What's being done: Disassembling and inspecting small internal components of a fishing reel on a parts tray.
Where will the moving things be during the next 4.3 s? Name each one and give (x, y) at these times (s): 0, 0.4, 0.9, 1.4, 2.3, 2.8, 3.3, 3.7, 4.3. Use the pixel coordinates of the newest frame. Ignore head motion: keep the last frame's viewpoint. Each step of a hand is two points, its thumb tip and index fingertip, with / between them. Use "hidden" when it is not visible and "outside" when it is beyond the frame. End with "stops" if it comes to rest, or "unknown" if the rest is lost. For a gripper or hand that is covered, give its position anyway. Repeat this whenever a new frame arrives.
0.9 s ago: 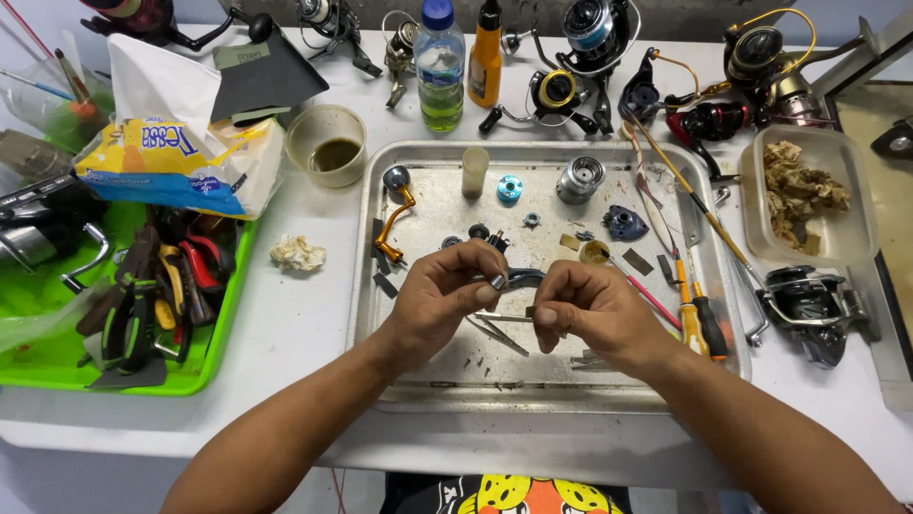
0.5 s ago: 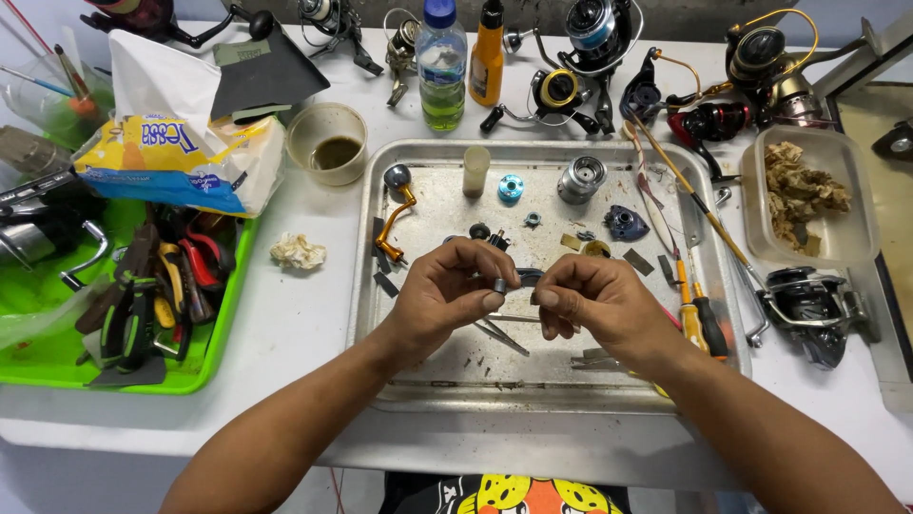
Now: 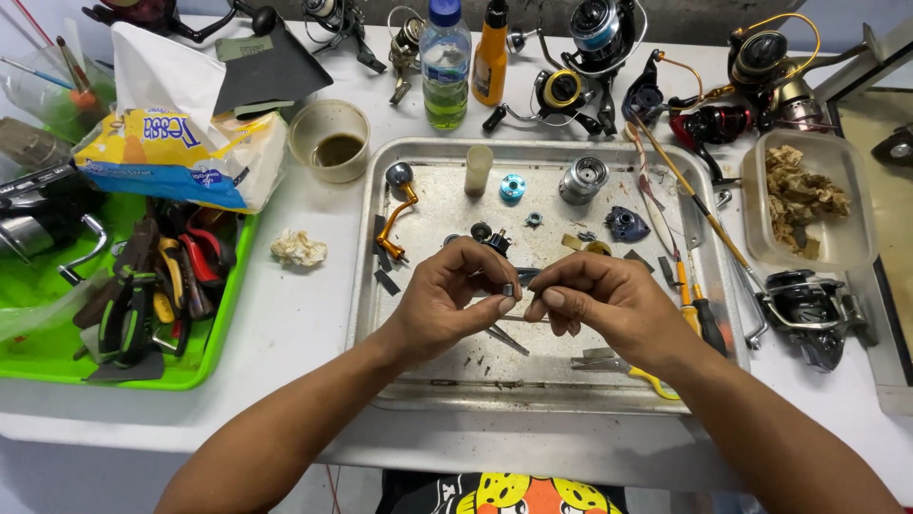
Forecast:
small dark sandpaper piece: (539, 296) (529, 299) (525, 315) (518, 319) (514, 322) (518, 316) (528, 310) stops
left hand: (513, 305)/(502, 282) (519, 308)/(514, 286) (525, 313)/(525, 305) (528, 315)/(528, 309) (530, 313)/(532, 308) (527, 308)/(535, 307) (529, 308)/(535, 306) (529, 310)/(533, 300) (526, 303)/(533, 296)
right hand: (544, 296)/(528, 288) (536, 304)/(534, 298) (522, 314)/(522, 316) (521, 325)/(524, 326) (515, 328)/(523, 322) (521, 322)/(535, 320) (527, 313)/(540, 323) (531, 312)/(536, 319) (531, 311)/(526, 308)

